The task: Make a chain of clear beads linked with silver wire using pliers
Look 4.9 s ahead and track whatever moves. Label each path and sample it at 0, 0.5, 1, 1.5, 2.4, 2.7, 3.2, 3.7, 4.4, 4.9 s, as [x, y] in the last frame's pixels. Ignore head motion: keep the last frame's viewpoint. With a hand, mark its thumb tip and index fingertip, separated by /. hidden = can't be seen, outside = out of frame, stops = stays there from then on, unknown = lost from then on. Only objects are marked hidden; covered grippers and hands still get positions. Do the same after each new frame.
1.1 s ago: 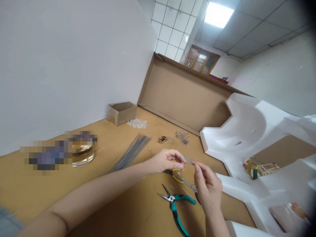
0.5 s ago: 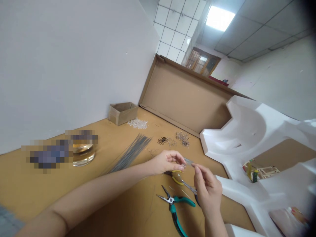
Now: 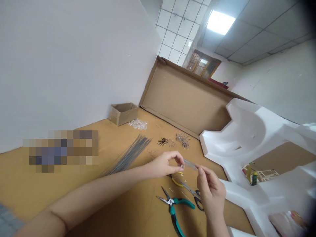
thin silver wire with bead links: [192, 167] [189, 167] [188, 167] [190, 169] [190, 164] [190, 165] [190, 166] [191, 166] [189, 162] [185, 167]
left hand: [184, 171]/[184, 166] [183, 170]/[185, 169] [183, 171]/[184, 168] [186, 170]/[185, 167] [182, 158]/[184, 158] [184, 164]/[186, 163] [185, 166]/[186, 163] [184, 162]/[185, 160] [180, 158]/[180, 160] [186, 168]/[185, 167]
right hand: [199, 171]/[196, 168] [197, 173]/[193, 170] [195, 174]/[191, 170] [196, 174]/[192, 172] [197, 173]/[195, 169] [195, 173]/[193, 169] [194, 174]/[192, 169] [196, 176]/[196, 168] [201, 168]/[201, 165] [182, 169]/[180, 174]

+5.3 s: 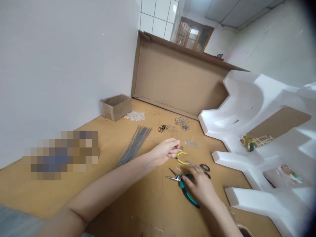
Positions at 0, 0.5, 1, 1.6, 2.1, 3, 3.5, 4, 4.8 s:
teal-handled needle-nose pliers: [182, 180] [183, 180] [208, 172] [211, 177] [208, 174] [205, 174] [205, 174] [205, 175] [206, 178]
thin silver wire with bead links: [179, 145] [172, 132] [182, 147] [185, 161] [184, 162] [183, 162] [183, 162] [183, 163] [185, 168]
left hand: [182, 141]/[178, 145] [172, 131]/[169, 133] [182, 147]/[178, 148] [180, 162]/[180, 164] [180, 162]/[180, 164] [179, 162]/[178, 164] [179, 162]/[179, 164] [179, 162]/[179, 165] [186, 158]/[183, 159]
right hand: [185, 176]/[184, 170] [188, 192]/[185, 171] [214, 176]/[200, 175] [216, 188]/[214, 174] [214, 184]/[214, 169] [212, 184]/[211, 170] [212, 185]/[212, 170] [212, 185]/[211, 171] [210, 189]/[211, 177]

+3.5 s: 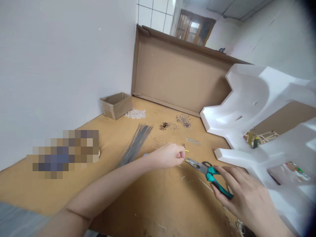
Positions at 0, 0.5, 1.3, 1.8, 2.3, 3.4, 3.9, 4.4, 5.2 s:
teal-handled needle-nose pliers: [209, 173] [209, 173] [210, 176] [208, 178] [204, 182] [199, 178] [201, 173] stops
thin silver wire with bead links: [186, 160] [186, 161] [188, 166] [190, 168] [191, 159] [191, 153] [190, 151] stops
left hand: [182, 160]/[181, 162] [182, 160]/[182, 163] [189, 156]/[186, 157] [194, 154]/[189, 155] [187, 153]/[187, 156] [187, 152]/[187, 154] [187, 150]/[186, 152] stops
right hand: [216, 183]/[216, 168] [216, 183]/[215, 169] [214, 187]/[215, 175] [209, 186]/[211, 176] [202, 189]/[206, 179] [204, 184]/[191, 182] [201, 180]/[197, 175] [203, 180]/[195, 175] [199, 178]/[198, 171]

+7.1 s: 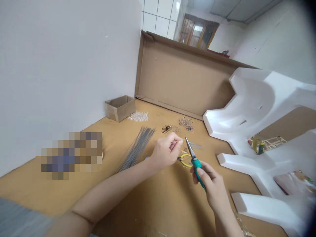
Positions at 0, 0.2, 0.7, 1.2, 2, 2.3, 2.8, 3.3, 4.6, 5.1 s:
teal-handled needle-nose pliers: [196, 163] [195, 160] [190, 152] [186, 146] [185, 145] [186, 145] [187, 143] [186, 145] [195, 144] [174, 166]
thin silver wire with bead links: [183, 143] [182, 142] [179, 134] [175, 130] [175, 134] [175, 134] [175, 133] [174, 135] [174, 132] [177, 133]
left hand: [181, 143]/[180, 145] [180, 141]/[179, 144] [176, 136]/[175, 138] [173, 132]/[172, 134] [173, 133]/[173, 136] [174, 133]/[173, 136] [174, 130]/[172, 134] [174, 131]/[173, 135] [174, 132]/[172, 136] [177, 128]/[175, 134]
right hand: [197, 167]/[193, 166] [195, 166]/[193, 163] [195, 155]/[186, 157] [189, 149]/[183, 152] [188, 148]/[182, 152] [188, 148]/[182, 153] [190, 146]/[183, 151] [186, 151]/[183, 151] [195, 148]/[190, 148] [176, 172]/[175, 164]

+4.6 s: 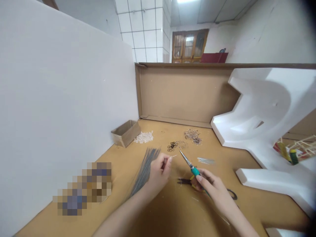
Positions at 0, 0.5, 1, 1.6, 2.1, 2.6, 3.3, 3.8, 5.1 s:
teal-handled needle-nose pliers: [195, 171] [179, 196] [184, 199] stops
thin silver wire with bead links: [171, 158] [173, 161] [177, 164] [198, 165] [216, 169] [199, 172] [197, 171] [200, 171] [199, 176]
left hand: [171, 159]/[170, 163] [171, 156]/[171, 161] [181, 166]/[181, 172] [198, 165]/[197, 170] [193, 164]/[194, 160] [194, 165]/[198, 158] [194, 164]/[198, 160] [198, 167]/[201, 163] [197, 166]/[193, 167]
right hand: [197, 175]/[193, 174] [184, 205]/[182, 193] [188, 181]/[183, 179] [201, 167]/[198, 165] [215, 166]/[209, 166] [201, 174]/[199, 178] [200, 174]/[199, 179] [201, 173]/[200, 178] [202, 171]/[196, 179]

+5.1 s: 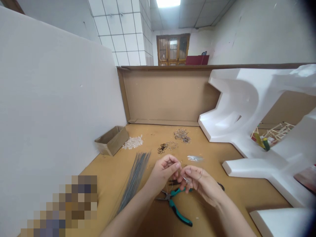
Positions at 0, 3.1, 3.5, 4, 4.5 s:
thin silver wire with bead links: [184, 174] [202, 168] [197, 167] [190, 173] [188, 171]
clear bead: hidden hidden [172, 151] [180, 160] [179, 160]
right hand: [186, 169]/[182, 177] [197, 164]/[197, 166] [191, 166]/[192, 170] [186, 168]/[188, 173] [185, 169]/[189, 174]

